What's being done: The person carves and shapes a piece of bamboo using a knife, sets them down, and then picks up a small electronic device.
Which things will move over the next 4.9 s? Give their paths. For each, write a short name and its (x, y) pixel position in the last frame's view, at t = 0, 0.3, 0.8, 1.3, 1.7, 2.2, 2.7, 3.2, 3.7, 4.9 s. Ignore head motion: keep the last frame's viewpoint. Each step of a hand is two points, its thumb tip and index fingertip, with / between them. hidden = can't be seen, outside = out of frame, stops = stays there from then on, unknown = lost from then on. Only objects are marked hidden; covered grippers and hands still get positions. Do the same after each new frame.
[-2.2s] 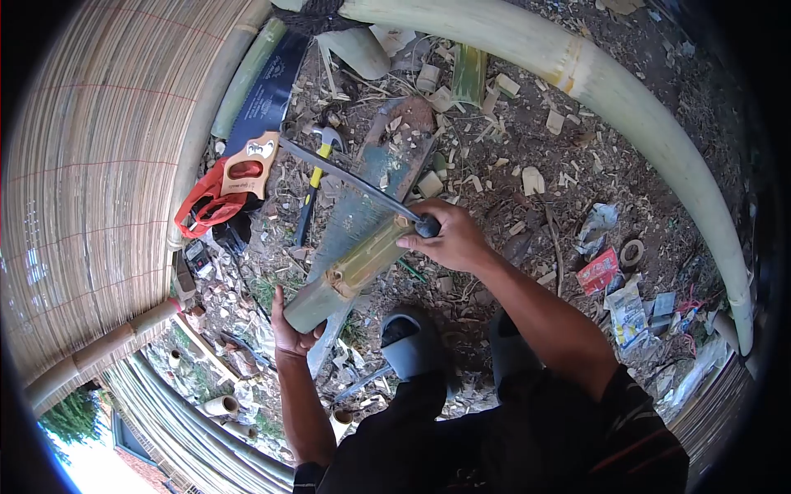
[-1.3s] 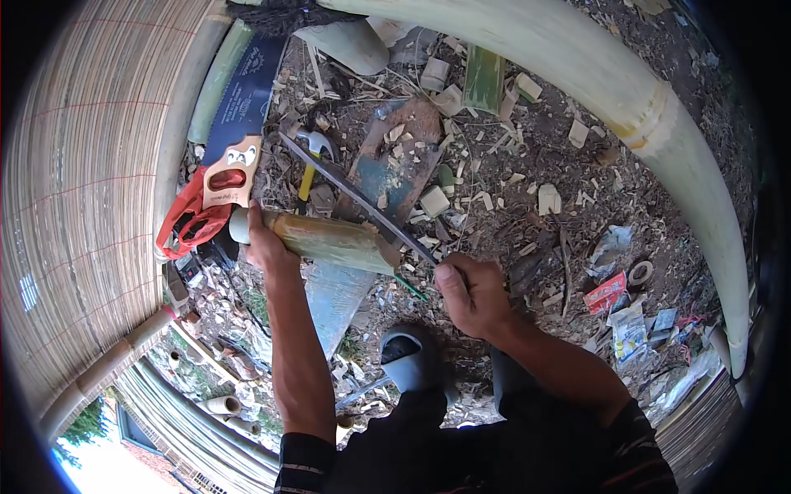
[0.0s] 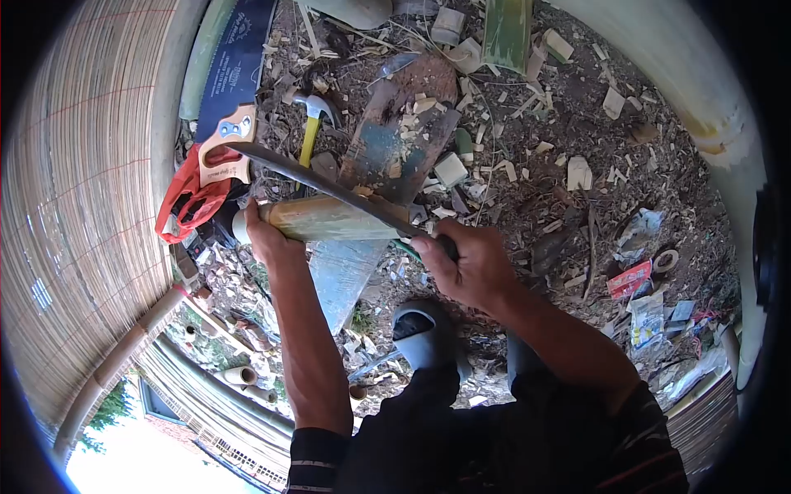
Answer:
green bamboo tube with slanted cut end: (324, 219) (325, 218) (326, 221) (325, 220) (308, 280) (344, 301) (270, 312) (286, 336) (283, 358) (295, 346)
machete with black handle: (346, 198) (343, 192) (354, 167) (383, 193) (447, 179) (397, 257) (320, 220) (341, 241) (352, 225) (349, 209)
left hand: (251, 199)/(265, 196) (248, 202)/(261, 199) (250, 204)/(265, 197) (242, 217)/(260, 204) (218, 297)/(238, 260) (345, 314)/(369, 272) (264, 383)/(254, 307) (222, 383)/(219, 356) (322, 411)/(224, 354) (317, 385)/(248, 355)
right hand: (421, 245)/(436, 252) (408, 235)/(432, 249) (420, 224)/(434, 244) (439, 237)/(456, 257) (455, 281)/(481, 277) (421, 359)/(445, 342) (377, 325)/(404, 267) (398, 312)/(419, 302) (409, 291)/(428, 294) (394, 252)/(433, 263)

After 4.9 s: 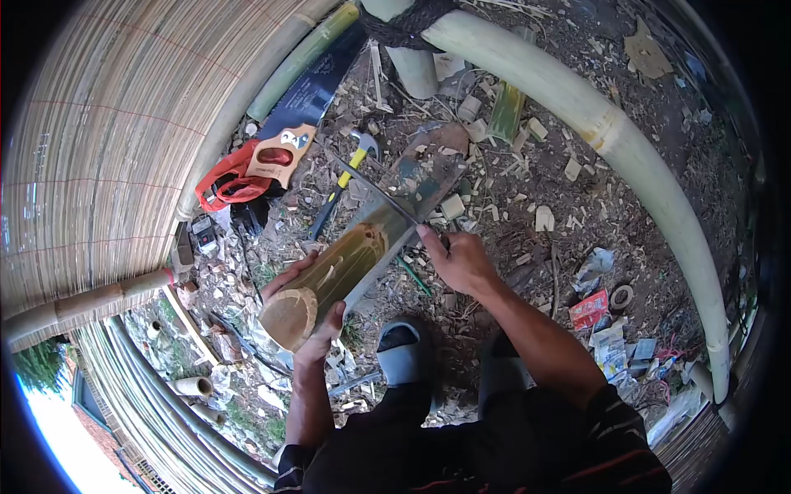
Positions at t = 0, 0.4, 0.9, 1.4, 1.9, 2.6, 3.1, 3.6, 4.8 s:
green bamboo tube with slanted cut end: (341, 268) (334, 285) (334, 276) (337, 277) (337, 273) (336, 275) (343, 278) (347, 278) (341, 281)
machete with black handle: (391, 201) (361, 191) (414, 132) (378, 206) (376, 209) (375, 198) (372, 197) (359, 167) (355, 189)
left hand: (347, 308)/(291, 273) (354, 317)/(294, 292) (346, 316)/(289, 289) (352, 316)/(293, 287) (337, 310)/(286, 283) (338, 315)/(284, 286) (349, 308)/(289, 282) (354, 320)/(293, 295) (348, 322)/(290, 294)
right hand: (418, 232)/(437, 257) (400, 226)/(416, 267) (417, 214)/(428, 252) (411, 238)/(421, 259) (414, 240)/(438, 255) (411, 224)/(433, 250) (415, 227)/(432, 246) (416, 239)/(422, 245) (419, 249)/(423, 261)

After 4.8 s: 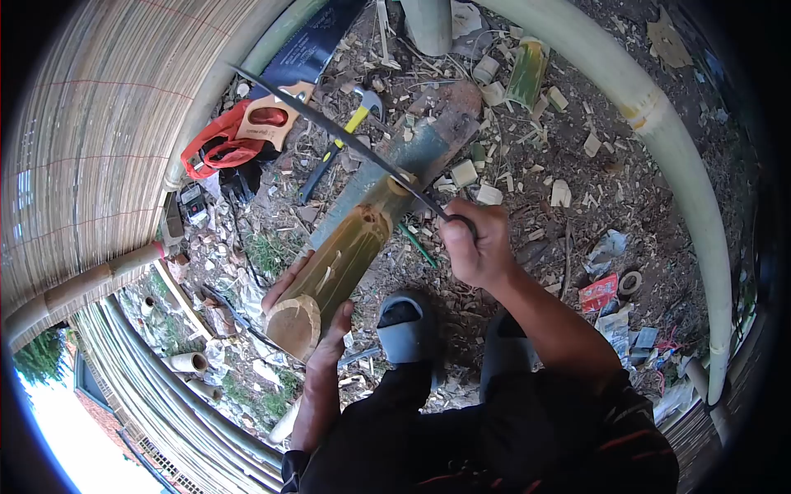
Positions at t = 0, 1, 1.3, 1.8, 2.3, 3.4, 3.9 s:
green bamboo tube with slanted cut end: (342, 257) (341, 255) (337, 253) (331, 247) (326, 244) stops
machete with black handle: (361, 148) (364, 156) (392, 179) (347, 119) (373, 172) (369, 177) (384, 176)
left hand: (351, 305)/(283, 272) (340, 302)/(278, 269) (328, 300)/(275, 269) (326, 294)/(271, 268) (320, 292)/(271, 262) (305, 291)/(279, 256) (309, 297)/(278, 264)
right hand: (439, 222)/(438, 235) (421, 206)/(443, 229) (431, 217)/(452, 241) (421, 207)/(432, 231) stops

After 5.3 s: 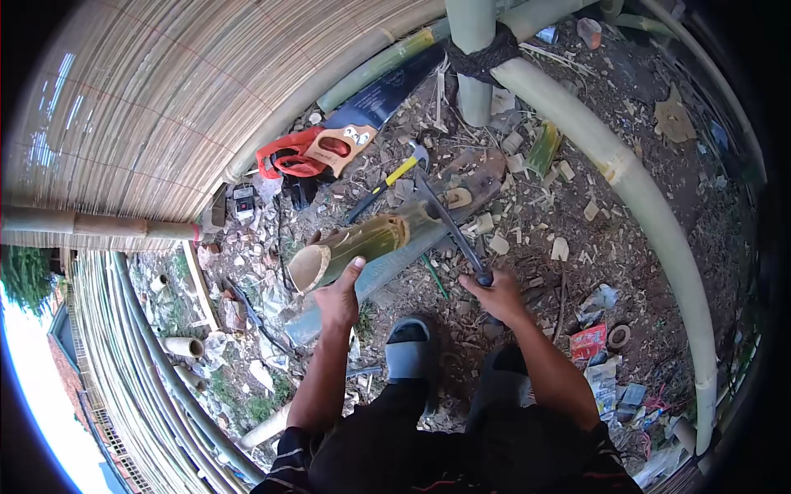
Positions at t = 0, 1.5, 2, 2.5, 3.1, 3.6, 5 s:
green bamboo tube with slanted cut end: (366, 241) (363, 248) (365, 242) (362, 247) (365, 246) (364, 251) (360, 256)
machete with black handle: (452, 228) (395, 191) (429, 220) (416, 186) (427, 214) (408, 201) (451, 234)
left hand: (357, 257)/(327, 234) (358, 259)/(339, 241) (348, 255)/(341, 243) (354, 262)/(342, 246) (364, 266)/(344, 242) (357, 269)/(340, 247) (352, 275)/(332, 258)
right hand: (462, 280)/(478, 292) (446, 240)/(452, 236) (458, 257)/(466, 256) (448, 239)/(459, 241) (453, 255)/(463, 254) (449, 251)/(457, 248) (468, 277)/(483, 285)

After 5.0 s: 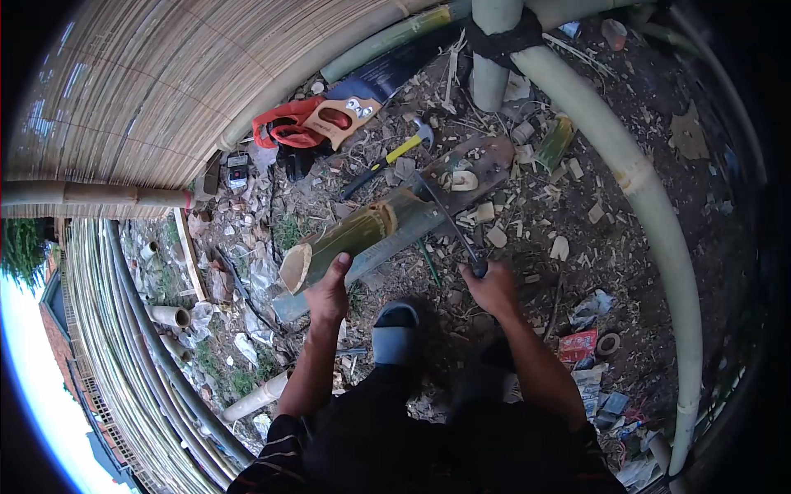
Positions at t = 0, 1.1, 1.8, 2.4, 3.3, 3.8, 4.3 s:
green bamboo tube with slanted cut end: (352, 237) (361, 238) (385, 276) (411, 267) stops
machete with black handle: (450, 220) (448, 211) (446, 230) (450, 224) (401, 230) (376, 213) (392, 217)
left hand: (342, 257)/(323, 236) (344, 273)/(324, 240) (357, 268)/(391, 273) (422, 272)/(413, 259) (423, 284)/(420, 263) stops
right hand: (463, 267)/(478, 276) (464, 263)/(476, 271) (439, 272)/(455, 288) (452, 275)/(467, 281) (437, 258)/(449, 263) (420, 241)/(438, 251) (424, 245)/(449, 252)

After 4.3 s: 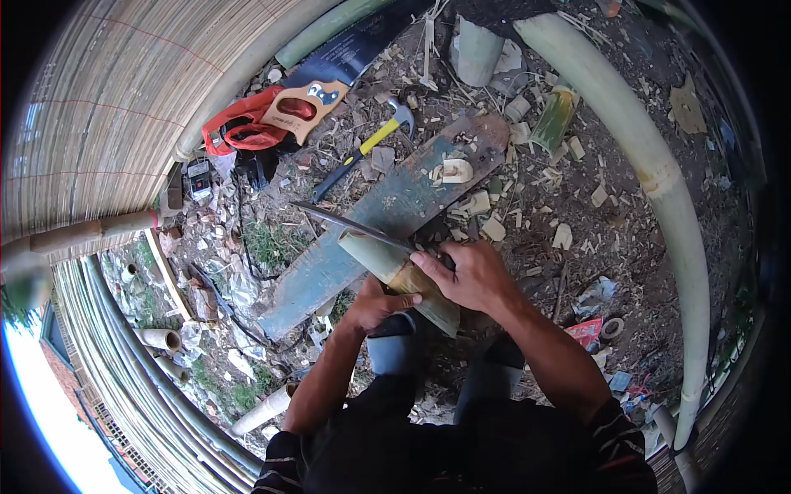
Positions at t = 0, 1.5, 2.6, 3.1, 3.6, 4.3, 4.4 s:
green bamboo tube with slanted cut end: (399, 275) (567, 205) (579, 134) stops
machete with black handle: (376, 235) (466, 240) (446, 222) (474, 148) (468, 139) stops
left hand: (421, 296)/(417, 270) (430, 277)/(438, 250) (371, 293)/(314, 243) (369, 293)/(317, 244) (317, 239)/(292, 221) (248, 301)/(237, 295) (236, 300)/(226, 299)
right hand: (417, 263)/(446, 263) (555, 249)/(579, 222) (484, 278)/(496, 260) (509, 213)/(523, 185) stops

